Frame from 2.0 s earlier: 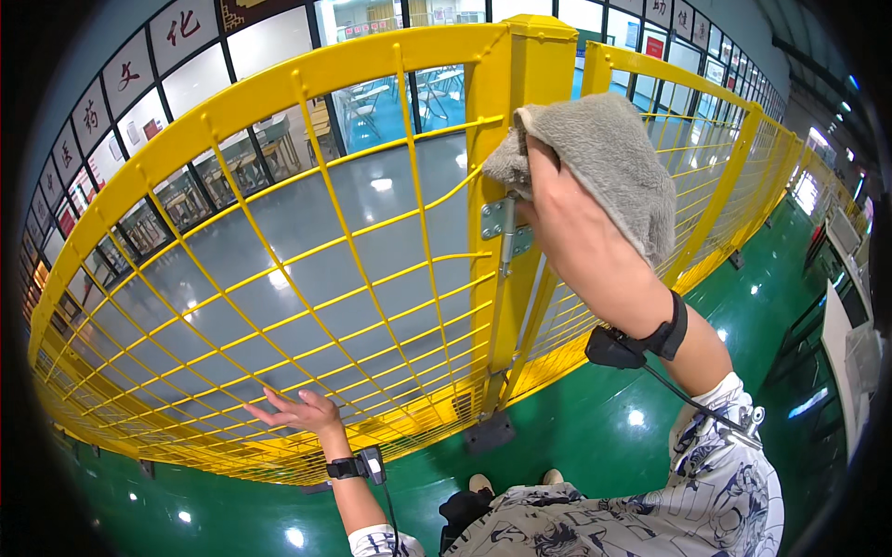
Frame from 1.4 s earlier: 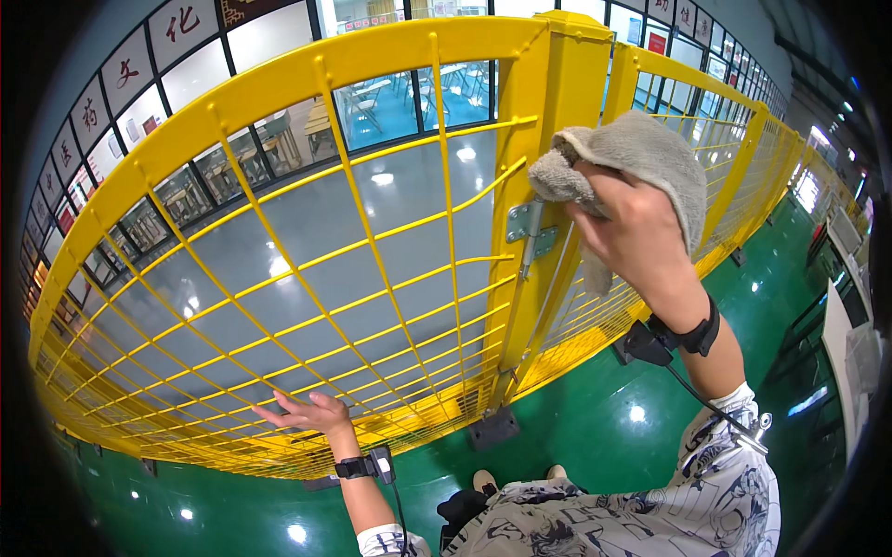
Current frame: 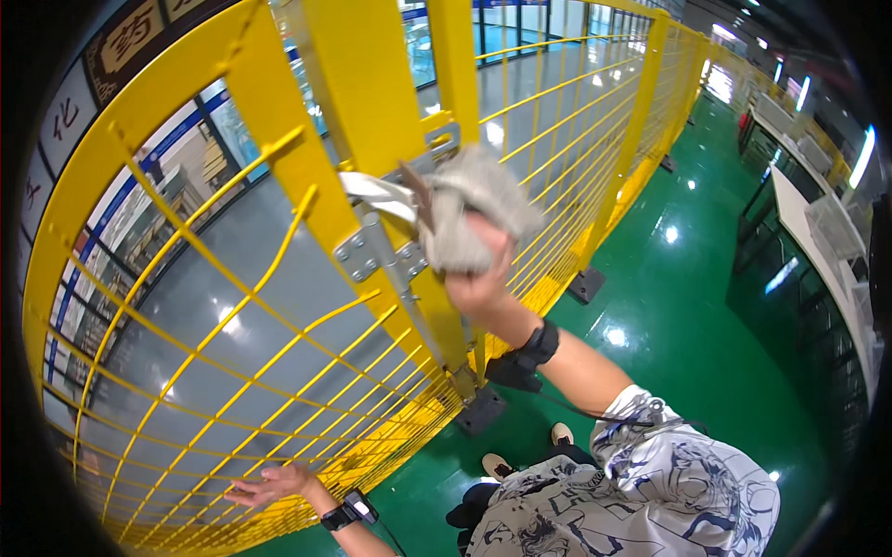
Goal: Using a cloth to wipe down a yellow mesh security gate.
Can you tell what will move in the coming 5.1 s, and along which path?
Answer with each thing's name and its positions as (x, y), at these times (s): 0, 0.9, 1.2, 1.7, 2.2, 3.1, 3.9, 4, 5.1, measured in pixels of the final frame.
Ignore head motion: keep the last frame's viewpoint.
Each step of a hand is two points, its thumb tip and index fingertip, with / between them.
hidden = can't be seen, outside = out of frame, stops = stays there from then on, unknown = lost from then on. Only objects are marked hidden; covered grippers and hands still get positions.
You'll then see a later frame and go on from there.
grey cleaning cloth: (471, 206) (557, 243) outside (512, 92) (529, 260) (523, 124) (477, 245) (467, 241) (521, 82)
left hand: (261, 469)/(228, 475) (253, 455)/(225, 471) (255, 471)/(230, 490) (391, 385)/(360, 405) (436, 256)/(432, 237) (451, 286)/(425, 299) (486, 347)/(455, 335) (484, 352)/(453, 340) (431, 265)/(402, 263)
right hand: (450, 247)/(463, 220) (560, 228)/(569, 216) (568, 0)/outside (497, 124)/(504, 92) (531, 277)/(520, 273) (451, 146)/(446, 115) (474, 259)/(478, 232) (459, 257)/(458, 232) (524, 38)/(527, 21)

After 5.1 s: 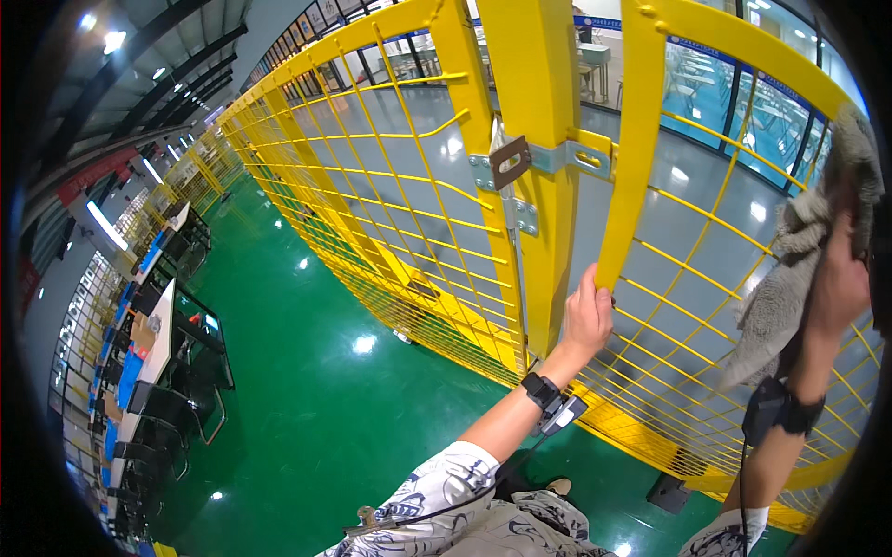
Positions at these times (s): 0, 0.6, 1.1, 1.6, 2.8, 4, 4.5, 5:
grey cleaning cloth: (806, 244) (660, 360) (667, 415) hidden (716, 355) (832, 281) (687, 423) (764, 428)
left hand: (605, 282)/(597, 257) (583, 286)/(567, 263) (571, 279)/(562, 253) (571, 269)/(559, 247) (564, 269)/(558, 255) (598, 284)/(572, 254) (636, 322)/(585, 300) (745, 333)/(752, 300)
right hand: (842, 199)/(856, 183) (611, 342)/(611, 317) (642, 412)/(640, 400) unknown

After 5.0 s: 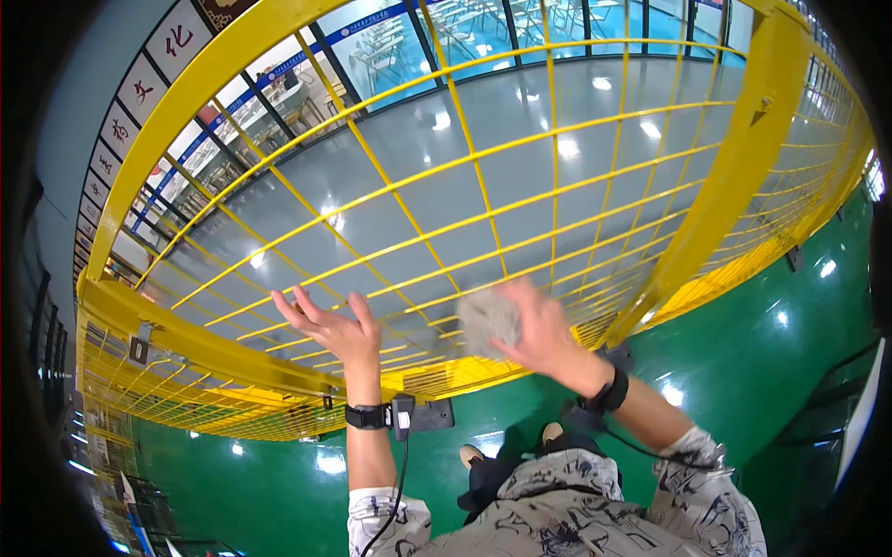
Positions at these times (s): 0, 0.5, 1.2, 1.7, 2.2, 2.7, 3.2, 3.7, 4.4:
grey cleaning cloth: (488, 320) (336, 160) (444, 304) (524, 361) (407, 160) (451, 232) (474, 339) (471, 125) (505, 187)
left hand: (351, 286)/(292, 280) (335, 281)/(284, 268) (322, 283)/(270, 277) (321, 286)/(275, 276) (329, 279)/(280, 270) (332, 282)/(281, 273) (349, 283)/(298, 272) (360, 277)/(309, 261) (349, 284)/(301, 269)
right hand: (492, 333)/(497, 289) (358, 154)/(331, 108) (481, 316)/(475, 313) (531, 366)/(516, 331) (437, 257)/(405, 229) (424, 273)/(409, 250) (476, 361)/(458, 349) (464, 157)/(472, 44) (508, 216)/(507, 188)

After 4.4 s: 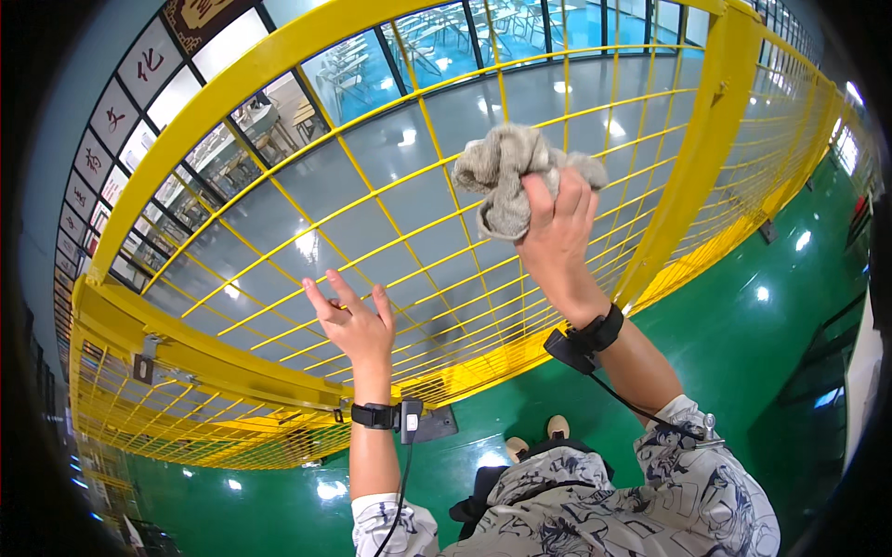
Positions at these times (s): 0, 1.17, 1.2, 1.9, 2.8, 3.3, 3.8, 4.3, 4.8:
grey cleaning cloth: (516, 173) (595, 90) (594, 93) (572, 183) (595, 276) (691, 69) (652, 205) (700, 88) (664, 145)
left hand: (368, 281)/(324, 265) (426, 280)/(378, 277) (439, 278)/(390, 272) (520, 248)/(503, 225) (503, 242)/(494, 239) (508, 230)/(498, 232) (500, 232)/(494, 238) (497, 234)/(495, 246) (495, 239)/(496, 248)
right hand: (517, 199)/(522, 171) (554, 121)/(596, 54) (553, 123)/(597, 63) (568, 199)/(568, 162) (613, 279)/(602, 269) (718, 44)/(729, 23) (663, 222)/(656, 204) (723, 40)/(725, 18) (659, 143)/(668, 132)

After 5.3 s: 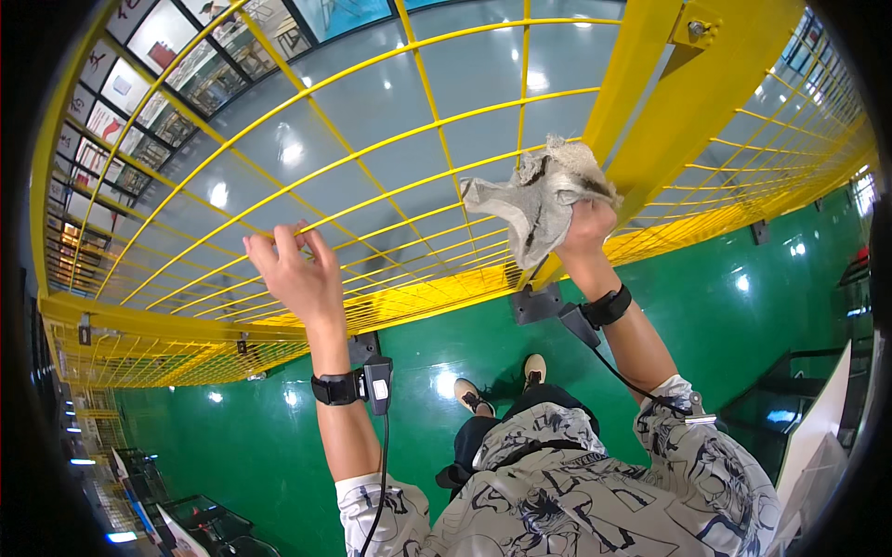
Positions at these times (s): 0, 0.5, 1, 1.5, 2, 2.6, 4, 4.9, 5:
grey cleaning cloth: (541, 198) (523, 262) (543, 274) (536, 266) (531, 306) (528, 225) (589, 217) (718, 31) (715, 39)
left hand: (303, 226)/(299, 235) (298, 229)/(292, 237) (287, 228)/(285, 246) (264, 212)/(268, 238) (258, 209)/(250, 211) (306, 212)/(296, 213) (508, 104)/(469, 80) (546, 110)/(499, 102) (545, 110)/(498, 103)
right hand: (547, 187)/(559, 164) (535, 255)/(547, 238) (551, 270)/(558, 253) (522, 269)/(540, 258) (523, 285)/(530, 280) (544, 223)/(567, 185) (587, 205)/(574, 183) (646, 16)/outside (642, 28)/outside

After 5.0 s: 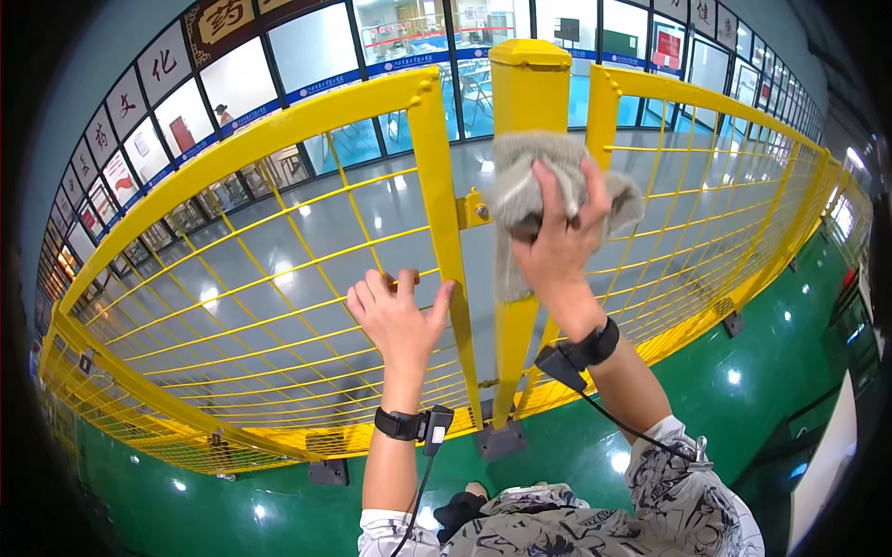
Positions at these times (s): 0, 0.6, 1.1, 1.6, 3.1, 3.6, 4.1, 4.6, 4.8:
grey cleaning cloth: (553, 198) (520, 349) (524, 383) (613, 162) (639, 304) (662, 181) (647, 201) (608, 312) (586, 350)
left hand: (444, 279)/(410, 277) (444, 280)/(409, 278) (448, 279)/(410, 279) (456, 276)/(415, 275) (540, 279)/(514, 263) (530, 251)/(531, 264) (523, 259)/(528, 270) (523, 261)/(529, 271) (530, 260)/(532, 268)
right hand: (502, 206)/(527, 163) (499, 357)/(492, 352) (539, 375)/(545, 349) (599, 148)/(621, 114) (640, 312)/(650, 279) (629, 154)/(661, 125) (622, 200)/(637, 176) (586, 321)/(583, 303) (573, 369)/(568, 357)

